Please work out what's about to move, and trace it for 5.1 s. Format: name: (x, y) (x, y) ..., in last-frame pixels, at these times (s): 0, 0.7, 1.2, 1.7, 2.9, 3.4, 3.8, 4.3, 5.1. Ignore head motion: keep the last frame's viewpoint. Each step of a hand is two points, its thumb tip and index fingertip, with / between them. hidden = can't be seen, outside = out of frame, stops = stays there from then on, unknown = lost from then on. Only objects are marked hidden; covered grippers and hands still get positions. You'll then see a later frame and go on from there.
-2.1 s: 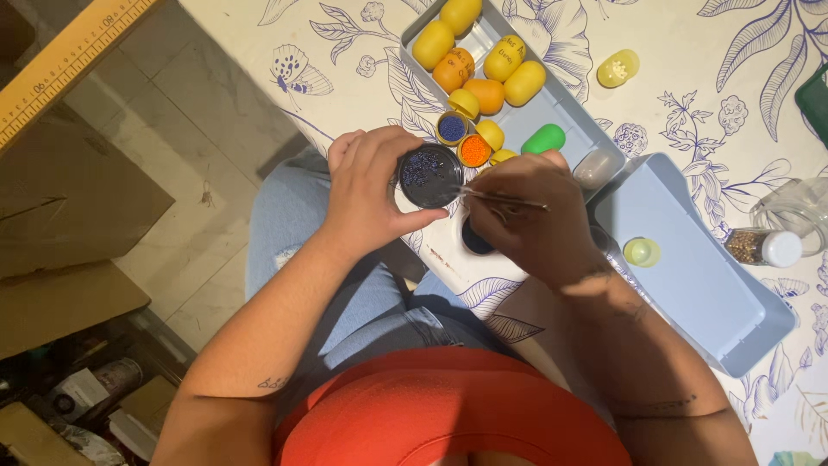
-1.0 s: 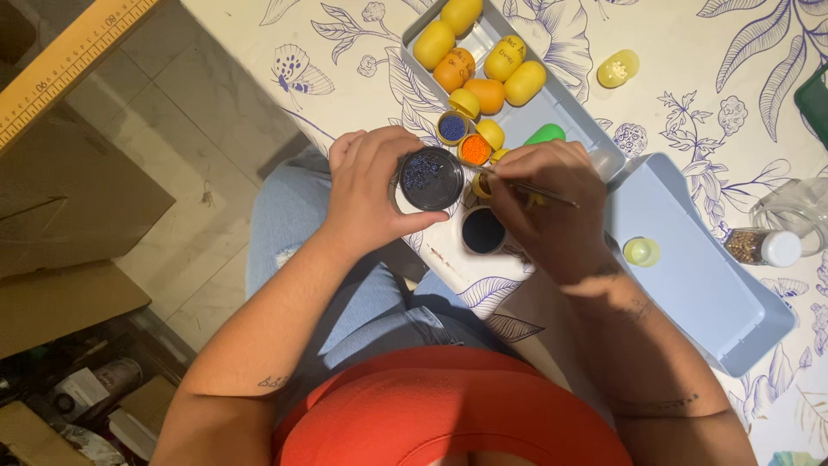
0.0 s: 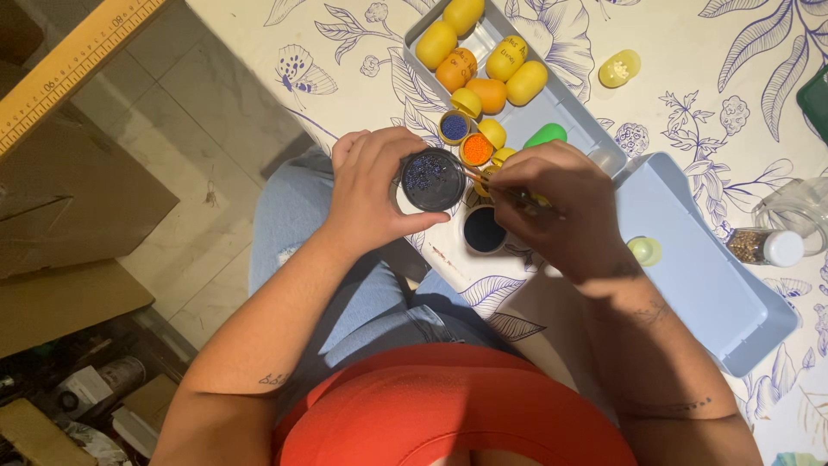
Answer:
metal tweezers: (510, 193) (505, 185) (506, 186) (507, 185) (501, 192) (499, 195) (487, 200) (487, 197) (490, 189)
left hand: (453, 220)/(423, 147) (446, 228)/(430, 151) (446, 227)/(429, 150) (445, 227)/(429, 151) (454, 229)/(420, 152) (453, 214)/(407, 144) stops
right hand: (481, 189)/(488, 182) (490, 190)/(493, 186) (493, 189)/(495, 187) (496, 185)/(495, 186) (479, 192)/(481, 178) (484, 191)/(478, 190) (469, 199)/(467, 190) (474, 202)/(464, 188) (471, 193)/(476, 185)

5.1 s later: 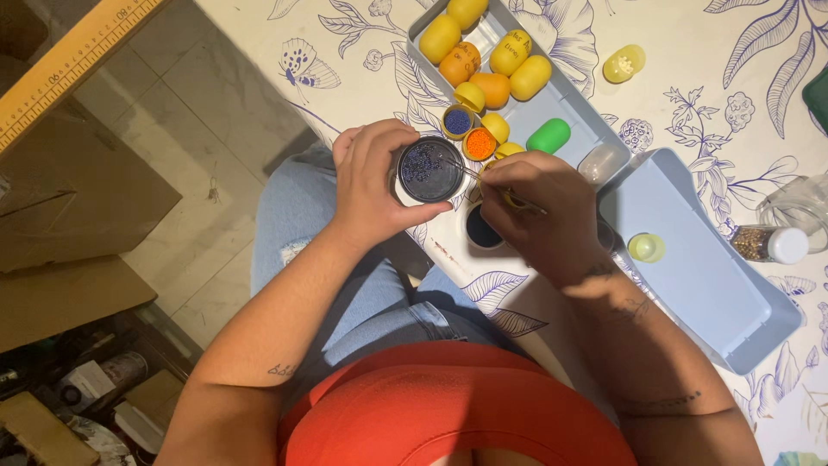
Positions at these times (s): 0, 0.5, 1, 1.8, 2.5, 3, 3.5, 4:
metal tweezers: (493, 184) (513, 165) (494, 182) (515, 164) (514, 182) (501, 187) stops
right hand: (474, 187)/(479, 179) (500, 164)/(507, 159) (478, 179)/(480, 176) (508, 162)/(510, 160) (500, 174)/(499, 171) (478, 183)/(484, 184) stops

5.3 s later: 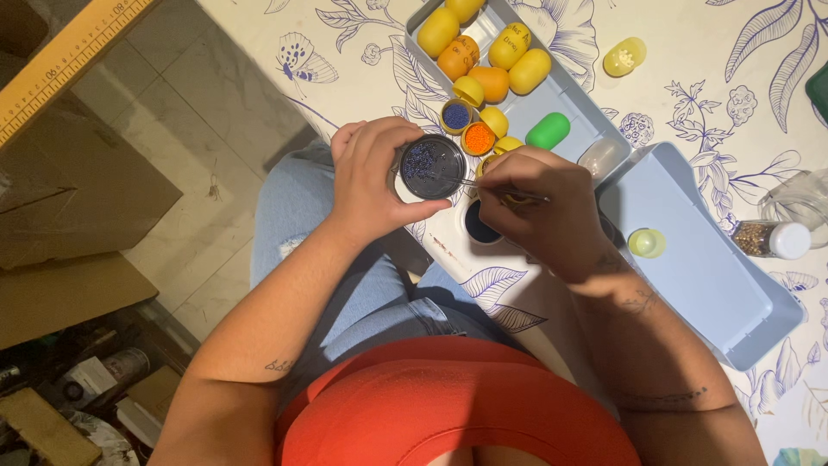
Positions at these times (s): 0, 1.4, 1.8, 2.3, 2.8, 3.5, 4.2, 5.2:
metal tweezers: (495, 189) (499, 183) (519, 177) (506, 184) (496, 190) (515, 163) (492, 193) (519, 163)
right hand: (471, 188)/(480, 187) (471, 185)/(479, 181) (489, 174)/(499, 172) (474, 183)/(488, 180) (475, 187)/(481, 185) (500, 161)/(505, 162) (469, 186)/(480, 186) (507, 159)/(510, 160)

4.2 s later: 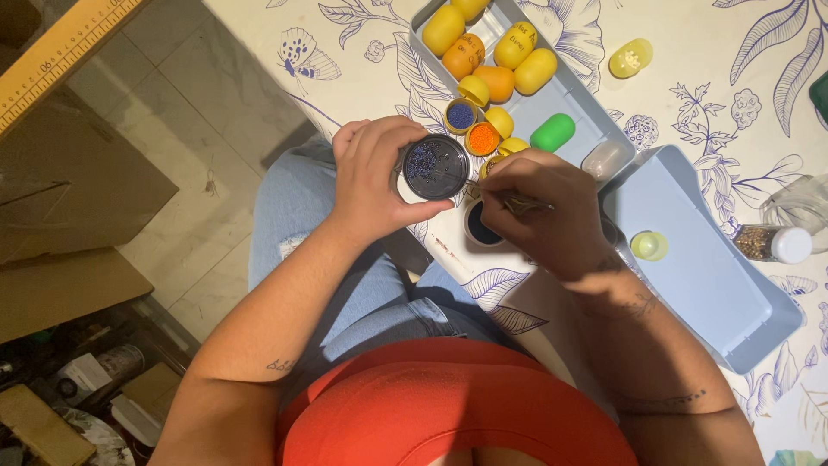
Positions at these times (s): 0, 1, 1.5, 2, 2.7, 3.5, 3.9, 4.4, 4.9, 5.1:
metal tweezers: (497, 194) (525, 165) (501, 198) (496, 197) (520, 170) (493, 198) (490, 200) (505, 196) (520, 168) (508, 193)
right hand: (474, 188)/(485, 188) (513, 160)/(516, 162) (474, 189)/(483, 188) (466, 191)/(477, 194) (502, 170)/(508, 169) (465, 195)/(477, 192) (467, 199)/(476, 196) (472, 196)/(482, 192) (509, 164)/(513, 167) (475, 188)/(483, 187)

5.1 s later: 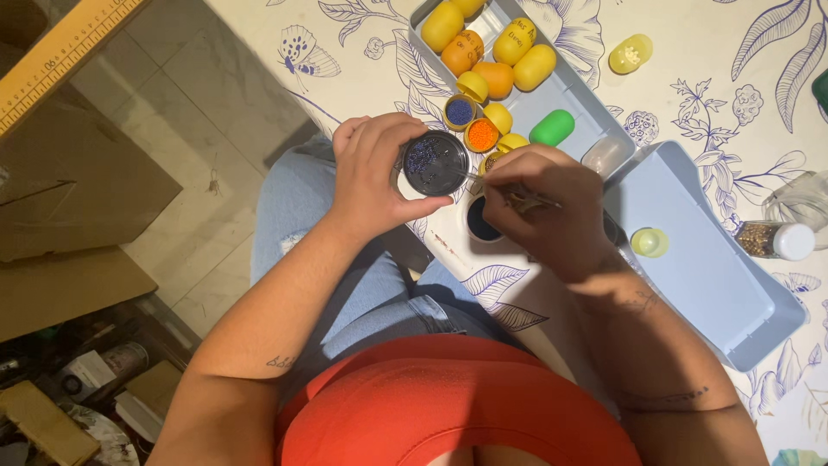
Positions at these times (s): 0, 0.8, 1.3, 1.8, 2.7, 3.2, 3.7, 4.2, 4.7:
metal tweezers: (506, 188) (485, 195) (483, 196) (481, 197) (518, 166) (482, 196) (484, 192) stops
right hand: (473, 183)/(481, 182) (464, 191)/(473, 191) (462, 195)/(467, 191) (460, 195)/(468, 196) (502, 162)/(506, 162) (460, 196)/(463, 192) (462, 187)/(464, 186) (473, 187)/(479, 185) (467, 188)/(475, 187)

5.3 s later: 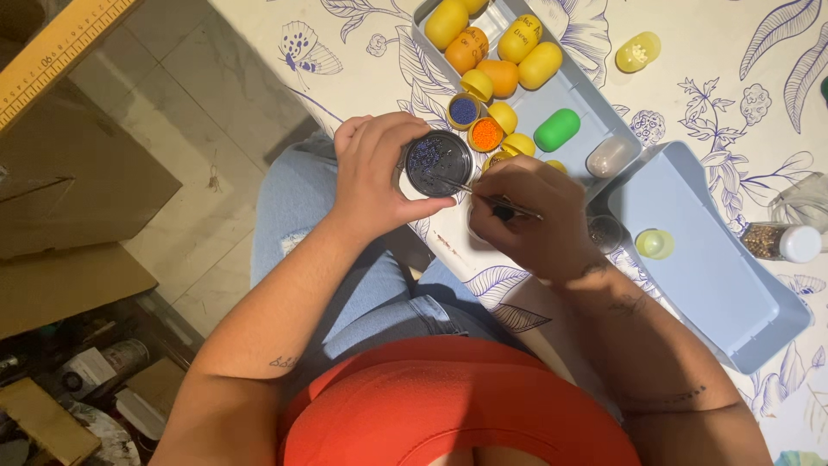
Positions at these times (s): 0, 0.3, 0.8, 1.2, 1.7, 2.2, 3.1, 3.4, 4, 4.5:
metal tweezers: (488, 198) (488, 198) (525, 165) (523, 164) (493, 196) (525, 172) (481, 199) (481, 198) (525, 161) (522, 164)
right hand: (469, 192)/(478, 191) (466, 197)/(475, 193) (511, 164)/(514, 162) (510, 161)/(516, 160) (471, 193)/(481, 194) (503, 167)/(508, 167) (462, 197)/(462, 191) (464, 195)/(462, 190) (513, 159)/(516, 156) (505, 166)/(504, 154)

